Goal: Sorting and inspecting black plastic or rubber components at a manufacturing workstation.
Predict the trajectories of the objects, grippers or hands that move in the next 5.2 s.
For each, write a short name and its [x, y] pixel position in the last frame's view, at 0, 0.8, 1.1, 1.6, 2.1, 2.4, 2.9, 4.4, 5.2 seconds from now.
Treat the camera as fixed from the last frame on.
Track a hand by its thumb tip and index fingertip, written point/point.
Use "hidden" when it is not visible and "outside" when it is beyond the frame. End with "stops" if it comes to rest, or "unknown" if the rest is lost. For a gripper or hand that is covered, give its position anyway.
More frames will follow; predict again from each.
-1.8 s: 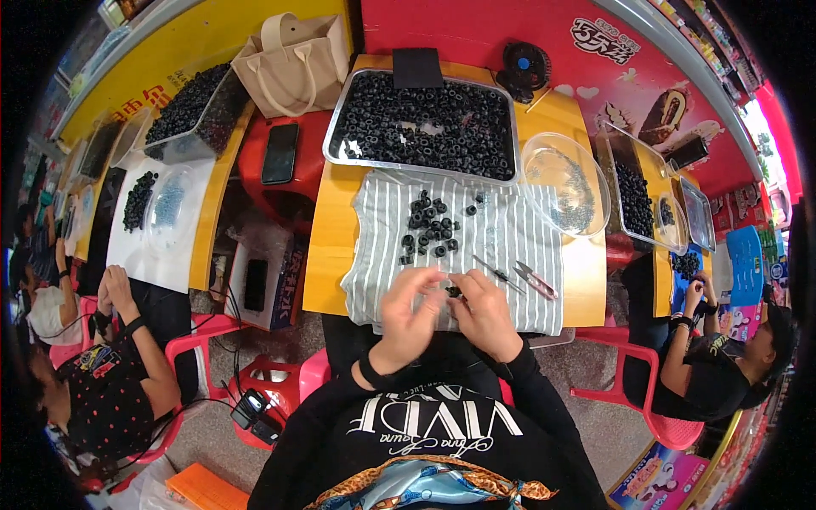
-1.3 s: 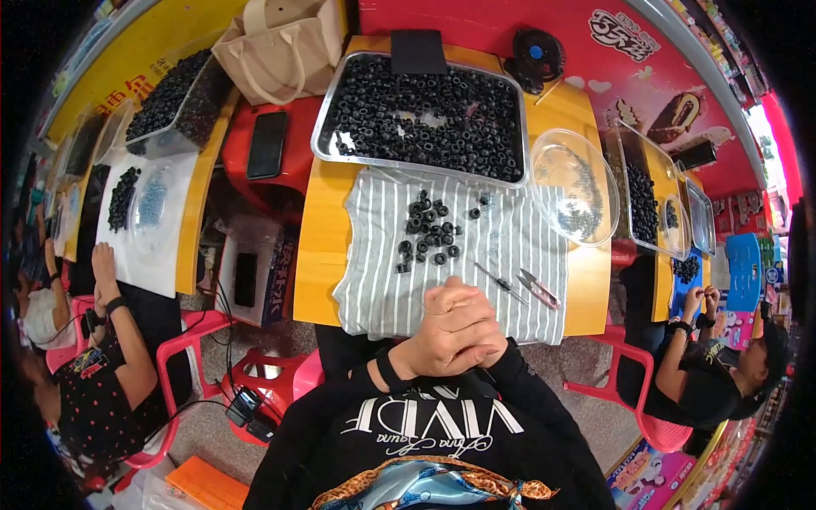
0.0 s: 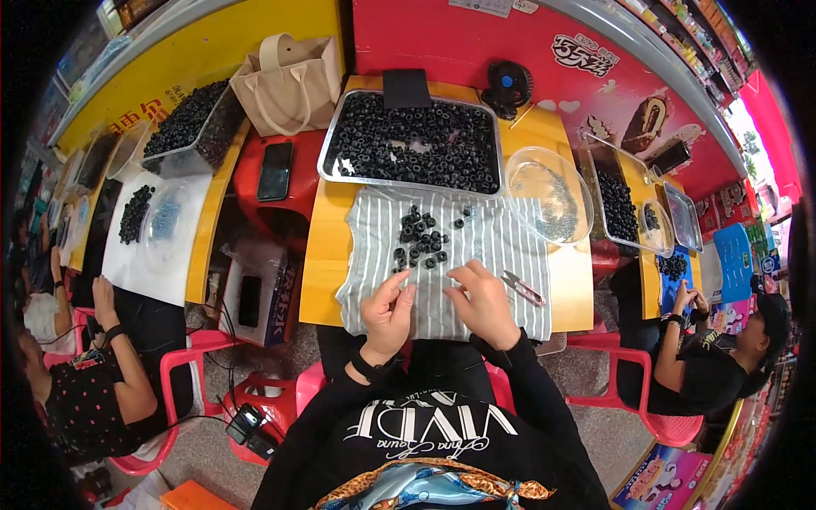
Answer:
small black-handled screwdriver: [488, 283] [488, 283] [485, 282] [459, 285] hidden hidden hidden [487, 283] [487, 283]
black plastic ring: [441, 256] [437, 302] [431, 298] [430, 287] [437, 295] stops
left hand: [411, 289]/[406, 274] [432, 299]/[441, 289] [426, 296]/[435, 290] [419, 284]/[431, 276] [430, 294]/[439, 283] [427, 299]/[440, 288] [421, 294]/[432, 283] [424, 295]/[432, 283] [430, 299]/[435, 287]
right hand: [451, 289]/[454, 278] [439, 312]/[437, 293] [486, 260]/[485, 252] [463, 287]/[462, 281] [443, 300]/[447, 297] [441, 297]/[448, 293] [453, 247]/[455, 238] [444, 303]/[443, 297] [443, 303]/[442, 295]

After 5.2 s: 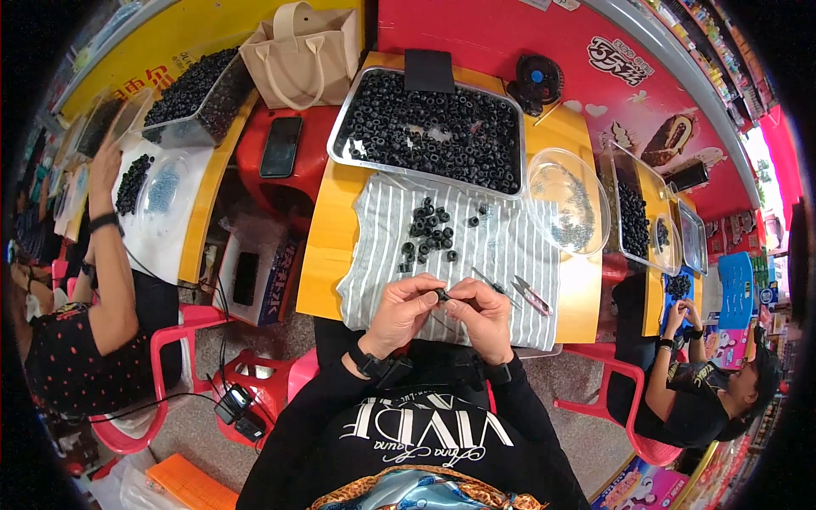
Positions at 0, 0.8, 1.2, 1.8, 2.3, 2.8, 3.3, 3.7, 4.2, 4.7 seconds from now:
small black-handled screwdriver: [496, 287] [496, 287] [496, 287] [496, 287] [496, 287] [491, 284] [443, 297] [442, 297] [449, 300] [452, 298]
black plastic ring: [441, 295] [442, 296] [445, 296] [430, 291] [427, 289] [426, 280] [427, 283] [428, 284] [432, 290] [433, 289]
left hand: [435, 298]/[441, 287] [438, 301]/[444, 289] [438, 300]/[450, 286] [421, 287]/[443, 288] [418, 283]/[435, 284] [413, 277]/[433, 277] [419, 281]/[436, 276] [428, 289]/[438, 274] [439, 301]/[443, 280] [444, 296]/[443, 279]
right hand: [448, 303]/[448, 296] [448, 305]/[450, 302] [445, 305]/[455, 303] [436, 316]/[459, 314] [440, 320]/[455, 322] [493, 287]/[496, 282] [457, 311]/[450, 303] [457, 320]/[451, 308] [460, 320]/[453, 307] [462, 320]/[455, 299]

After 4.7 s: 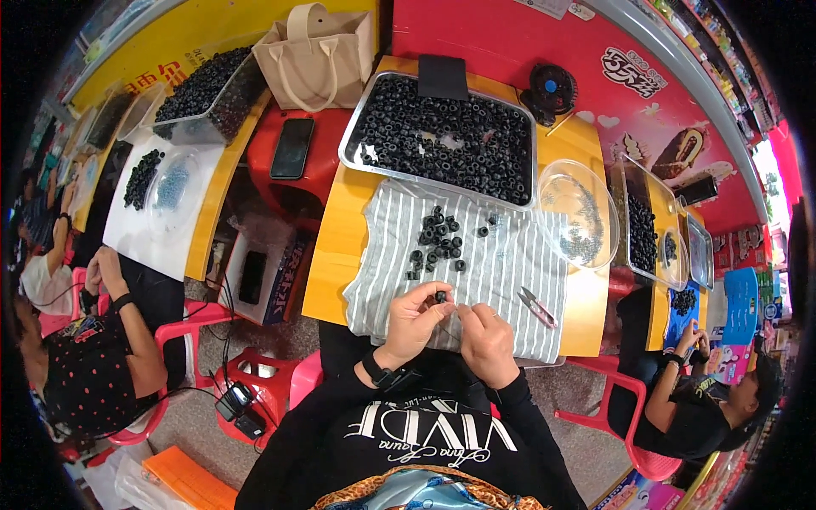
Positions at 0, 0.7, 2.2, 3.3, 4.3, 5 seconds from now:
small black-handled screwdriver: [458, 307] [463, 305] [505, 298] stops
left hand: [450, 305]/[450, 288] [454, 301]/[451, 289] [443, 297]/[438, 272] [483, 319]/[485, 312] [442, 302]/[451, 290] [444, 306]/[447, 295]
right hand: [468, 329]/[461, 309] [463, 331]/[462, 317] [450, 308]/[448, 296] [428, 307]/[429, 295] [449, 313]/[455, 297] [463, 292]/[451, 303]

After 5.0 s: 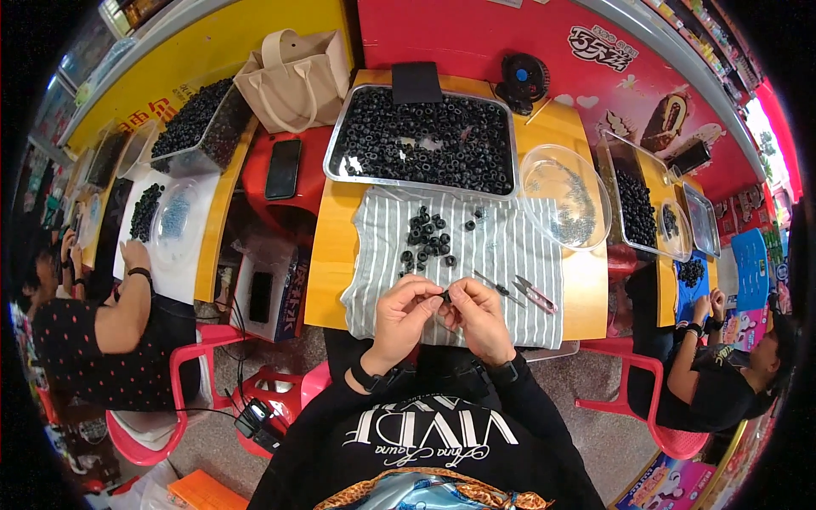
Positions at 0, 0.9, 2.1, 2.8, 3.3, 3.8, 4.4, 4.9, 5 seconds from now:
left hand: [438, 302]/[439, 291] [475, 323]/[475, 309] [424, 307]/[426, 294] [413, 299]/[420, 291] [386, 285]/[393, 265] [389, 288]/[397, 269] [380, 282]/[387, 265] stops
right hand: [454, 286]/[445, 298] [430, 310]/[432, 309] [578, 262]/[576, 251] [468, 315]/[468, 312] [471, 312]/[475, 304] [452, 260]/[450, 241] [424, 269]/[419, 257] [467, 283]/[466, 271] [473, 286]/[473, 274]

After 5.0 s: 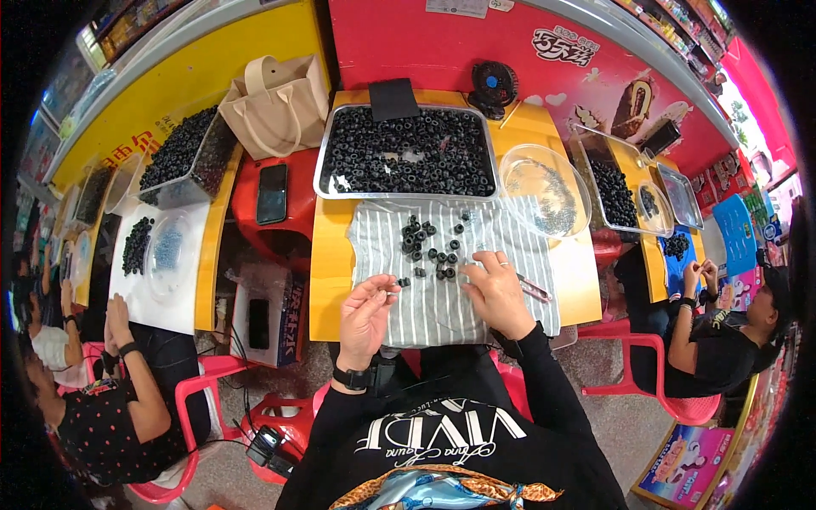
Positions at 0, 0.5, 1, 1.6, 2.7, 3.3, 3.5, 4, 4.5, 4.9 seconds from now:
black plastic ring: [450, 273] [452, 276] [434, 309] [427, 303] stops
left hand: [380, 295]/[384, 276] [392, 298]/[397, 285] [429, 310]/[439, 300] [425, 309]/[429, 298] [402, 293]/[399, 282] [377, 291]/[380, 281] [385, 290]/[389, 284] [405, 303]/[406, 297] [420, 297]/[424, 297] [418, 300]/[425, 298]
right hand: [469, 286]/[467, 274] [456, 286]/[455, 273] [452, 319]/[454, 302] [485, 256]/[489, 253] [454, 302]/[454, 297] [687, 299]/[726, 297] [557, 286]/[570, 277] [426, 306]/[425, 300] [443, 303]/[440, 299] [442, 307]/[443, 301]

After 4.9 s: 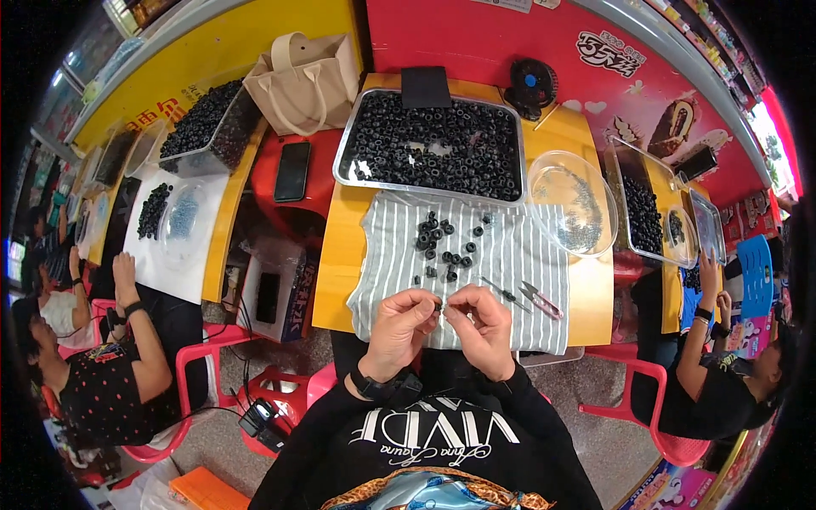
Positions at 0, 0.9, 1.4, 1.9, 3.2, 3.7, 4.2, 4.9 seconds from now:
black plastic ring: [436, 300] [436, 300] [437, 302] [441, 319] [382, 290] [389, 290] [434, 307] [437, 310]
small black plastic insert: hidden hidden hidden [418, 279] [418, 279] [417, 279] [441, 307] [445, 309]
left hand: [424, 301]/[432, 299] [415, 297]/[413, 290] [438, 308]/[437, 294] [436, 321]/[444, 313] [370, 288]/[383, 279] [376, 286]/[390, 280] [426, 310]/[435, 296] [433, 316]/[437, 301]
right hand: [448, 311]/[450, 305] [477, 301]/[474, 295] [473, 306]/[473, 304] [447, 325]/[448, 321] [440, 316]/[442, 311] [420, 299]/[425, 296] [448, 310]/[447, 302] [446, 313]/[446, 308]

